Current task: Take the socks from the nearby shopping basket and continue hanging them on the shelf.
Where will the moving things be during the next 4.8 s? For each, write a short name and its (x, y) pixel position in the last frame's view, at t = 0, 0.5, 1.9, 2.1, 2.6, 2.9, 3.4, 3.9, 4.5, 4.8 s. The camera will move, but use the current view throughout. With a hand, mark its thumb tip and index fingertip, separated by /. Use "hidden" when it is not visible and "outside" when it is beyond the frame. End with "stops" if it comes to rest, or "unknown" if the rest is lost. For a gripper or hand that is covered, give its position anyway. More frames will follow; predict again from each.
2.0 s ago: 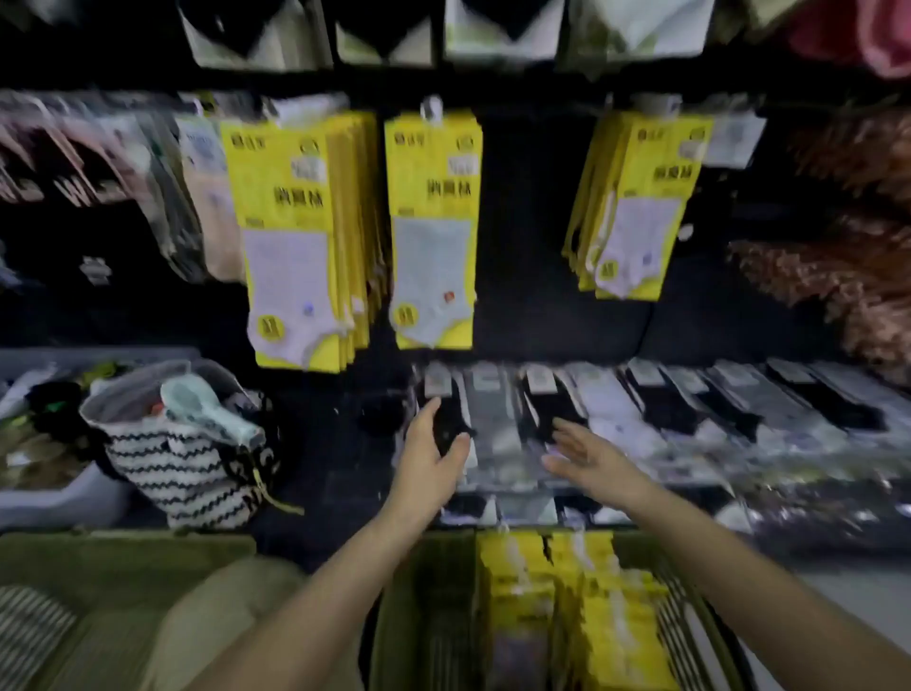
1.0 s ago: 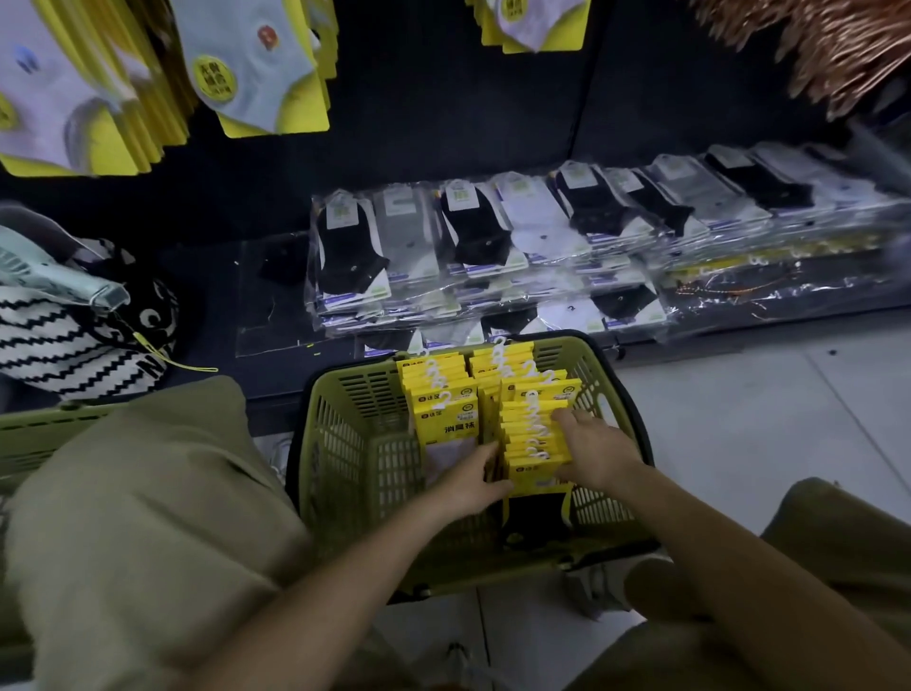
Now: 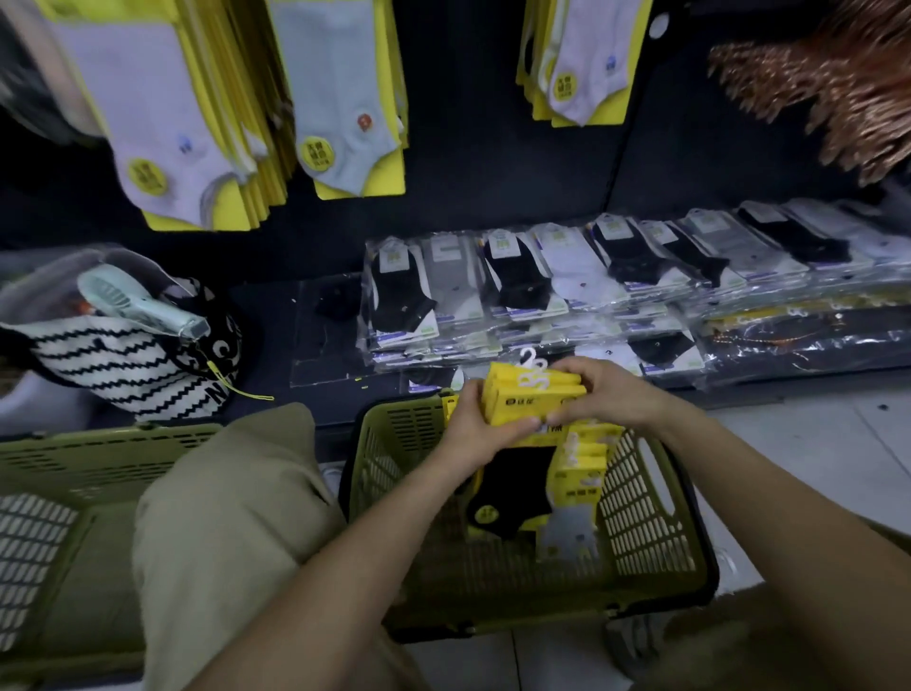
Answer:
black socks on yellow card: (515, 463) (445, 297) (354, 59) (349, 44) hidden hidden hidden hidden hidden hidden
blue-gray socks on yellow card: hidden hidden (171, 74) (222, 90) (347, 91) (374, 97) (350, 47) (356, 53) hidden hidden
cream socks on yellow card: hidden hidden (99, 141) (144, 145) (255, 123) (254, 113) (175, 103) (227, 88) (328, 91) (331, 54)
pale pink socks on yellow card: hidden hidden hidden hidden hidden hidden hidden hidden (238, 122) (199, 110)
left hand: (533, 424)/(498, 389) (437, 210)/(412, 192) outside outside outside outside outside outside outside outside
right hand: (546, 423)/(542, 384) (444, 209)/(479, 185) outside outside outside outside outside outside outside outside

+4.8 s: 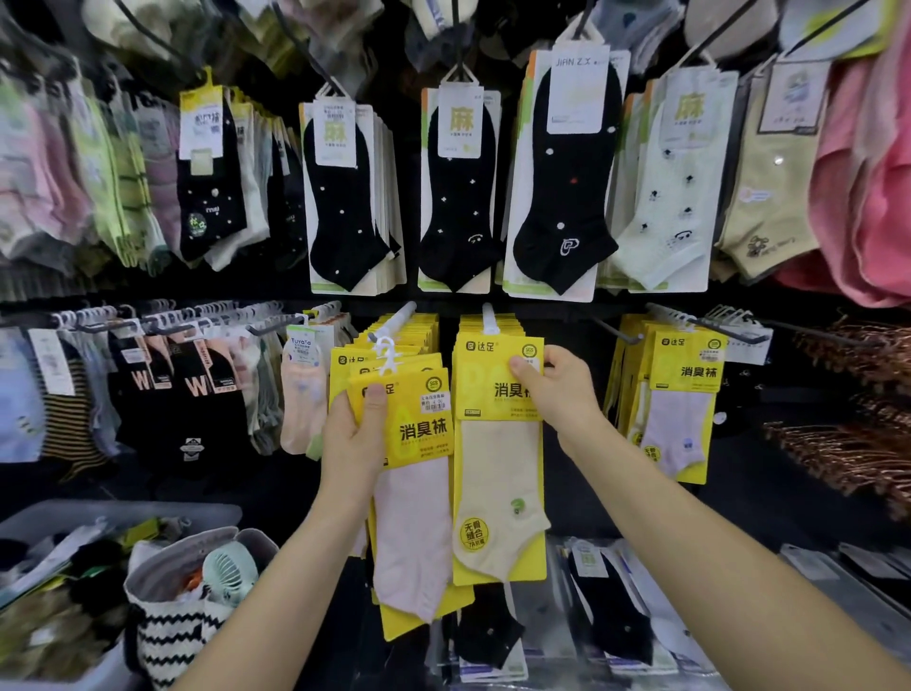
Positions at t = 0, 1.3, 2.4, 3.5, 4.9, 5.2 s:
cream socks on yellow card: (500, 459) (532, 488) hidden hidden hidden hidden
pale pink socks on yellow card: (413, 499) (476, 508) (496, 461) (511, 455) (538, 440) (538, 440)
cream socks on yellow card: hidden hidden (403, 506) (444, 511) (668, 441) (626, 368)
black socks on yellow card: hidden hidden hidden hidden (578, 478) (631, 478)
left hand: (375, 380)/(386, 377) (437, 393)/(445, 393) (363, 403)/(376, 381) (410, 404)/(423, 403) (563, 385)/(577, 395) (620, 384)/(628, 394)
right hand: (513, 354)/(515, 354) (486, 398)/(500, 393) (520, 345)/(524, 354) (507, 386)/(527, 391) (662, 356)/(661, 358) (675, 379)/(668, 385)

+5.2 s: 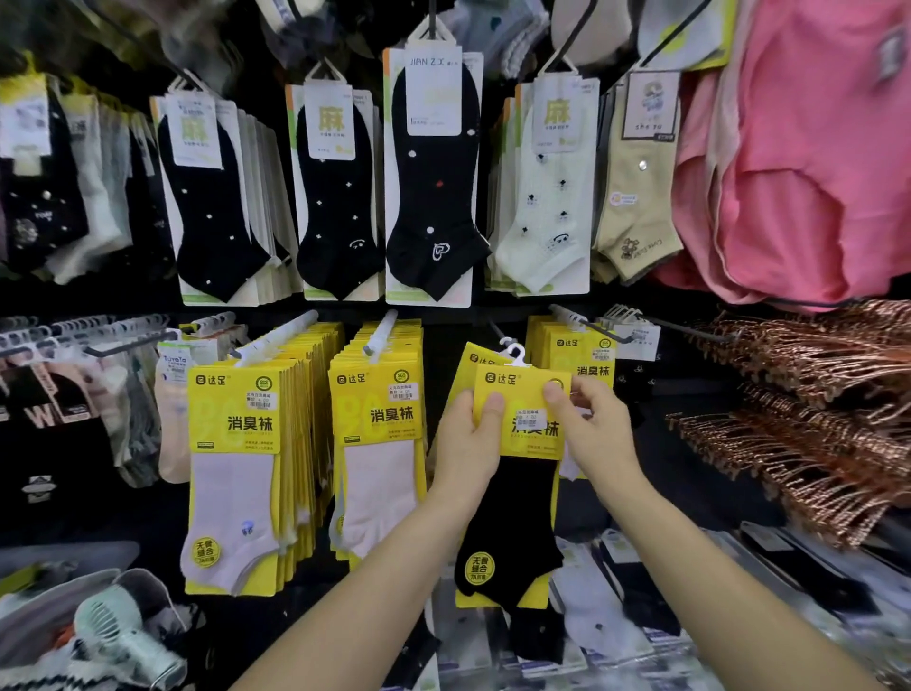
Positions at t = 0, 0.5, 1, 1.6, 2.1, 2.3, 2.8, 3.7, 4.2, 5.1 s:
pale pink socks on yellow card: (380, 459) (380, 459) (380, 459) (380, 459) (380, 459) (369, 464) (360, 466) (374, 460) (365, 444) (365, 444)
cream socks on yellow card: (467, 378) (492, 381) (492, 381) (492, 381) hidden hidden hidden hidden hidden hidden
black socks on yellow card: (512, 484) (511, 507) (513, 510) (533, 464) (505, 446) (483, 434) (497, 443) stops
left hand: (496, 390)/(504, 400) (507, 408)/(516, 418) (497, 405)/(509, 416) (473, 394)/(462, 373) (361, 404)/(351, 381) (361, 399)/(329, 363) (360, 406)/(361, 376) (357, 378)/(353, 358) (386, 628)/(363, 575) outside
right hand: (548, 382)/(544, 388) (534, 363)/(532, 370) (527, 367)/(523, 364) (554, 367)/(551, 375) (536, 371)/(545, 370) (476, 390)/(480, 376) (378, 426)/(395, 382) (383, 394)/(420, 366) (449, 660)/(467, 592) outside

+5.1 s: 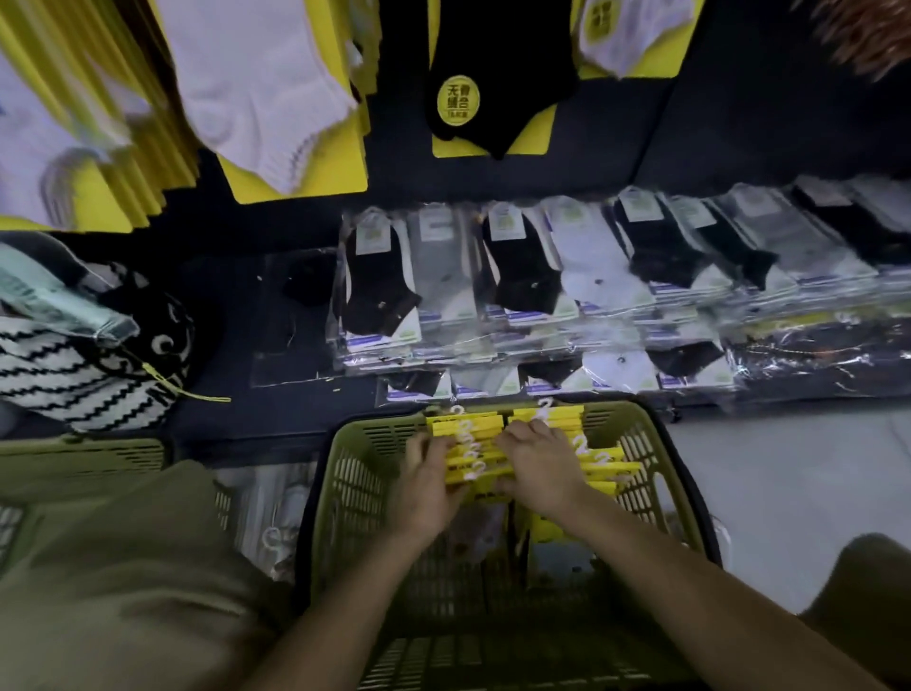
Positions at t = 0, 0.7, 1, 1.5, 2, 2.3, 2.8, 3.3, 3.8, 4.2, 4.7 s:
lavender socks on yellow card: (478, 513) (460, 517) (452, 502) (508, 390) (603, 65) outside outside hidden hidden hidden hidden
lavender socks on yellow card: hidden hidden hidden hidden (418, 123) outside outside outside outside outside outside
pale pink socks on yellow card: hidden hidden hidden hidden hidden hidden hidden (386, 24) (330, 21) (307, 7) (484, 19)
left hand: (464, 485)/(449, 439) (443, 489)/(437, 452) (463, 398)/(451, 366) (485, 218)/(471, 204) outside outside outside outside outside outside outside
right hand: (493, 479)/(496, 438) (474, 492)/(477, 447) (490, 406)/(504, 371) (513, 236)/(557, 239) outside outside outside outside outside outside outside

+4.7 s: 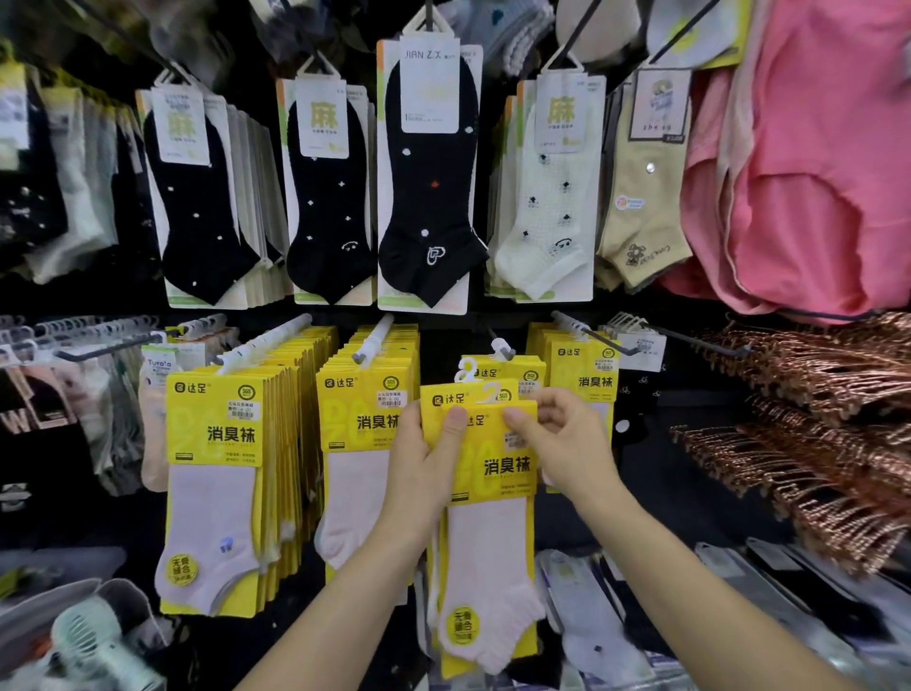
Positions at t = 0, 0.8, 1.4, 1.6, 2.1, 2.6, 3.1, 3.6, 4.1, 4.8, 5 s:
pale pink socks on yellow card: (488, 534) (520, 471) (500, 370) (500, 370) hidden hidden hidden hidden hidden hidden hidden
white butterfly socks on yellow card: hidden (439, 503) (507, 514) (519, 498) (510, 476) (506, 382) hidden hidden hidden hidden hidden
white butterfly socks on yellow card: hidden hidden hidden (442, 510) (429, 512) (492, 525) (514, 485) (498, 462) (491, 426) stops
left hand: (456, 403)/(458, 397) (401, 397)/(419, 402) (465, 399)/(476, 409) (421, 401)/(434, 411) (398, 400)/(410, 407) (471, 409)/(483, 415) (484, 425)/(471, 398) (485, 439)/(485, 406) outside/(464, 670) outside outside
right hand: (501, 407)/(520, 406) (524, 367)/(532, 369) (526, 392)/(525, 408) (545, 384)/(550, 415) (528, 370)/(543, 394) (549, 399)/(530, 397) (541, 373)/(546, 398) (527, 387)/(535, 397) outside/(571, 689) outside outside

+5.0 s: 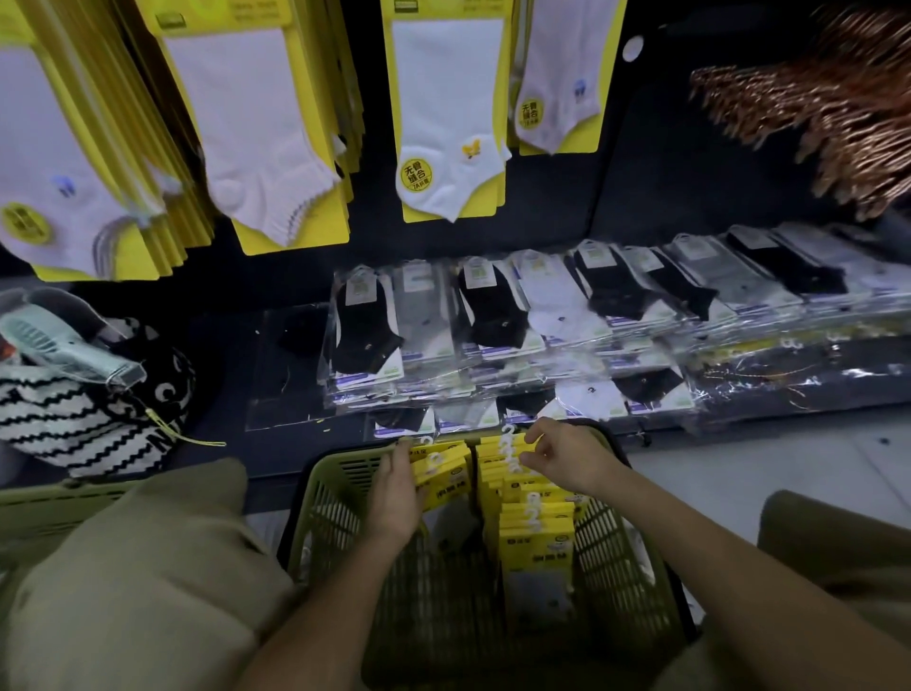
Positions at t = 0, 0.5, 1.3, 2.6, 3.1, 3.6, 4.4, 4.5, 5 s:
light blue socks on yellow card: (447, 503) (447, 502) (452, 360) (484, 19) outside hidden hidden hidden hidden
lavender socks on yellow card: hidden hidden hidden (369, 104) (447, 130) (470, 73) outside outside hidden
gray socks on yellow card: hidden hidden hidden hidden (343, 123) (294, 128) (451, 115) (480, 120) (467, 61)
cream socks on yellow card: hidden hidden hidden hidden hidden hidden (359, 107) (369, 113) (309, 100)
left hand: (424, 485)/(410, 440) (422, 481)/(416, 450) (434, 256)/(423, 228) outside outside outside outside outside outside
right hand: (518, 455)/(527, 440) (507, 453)/(515, 438) (467, 252)/(478, 249) outside outside outside outside outside outside

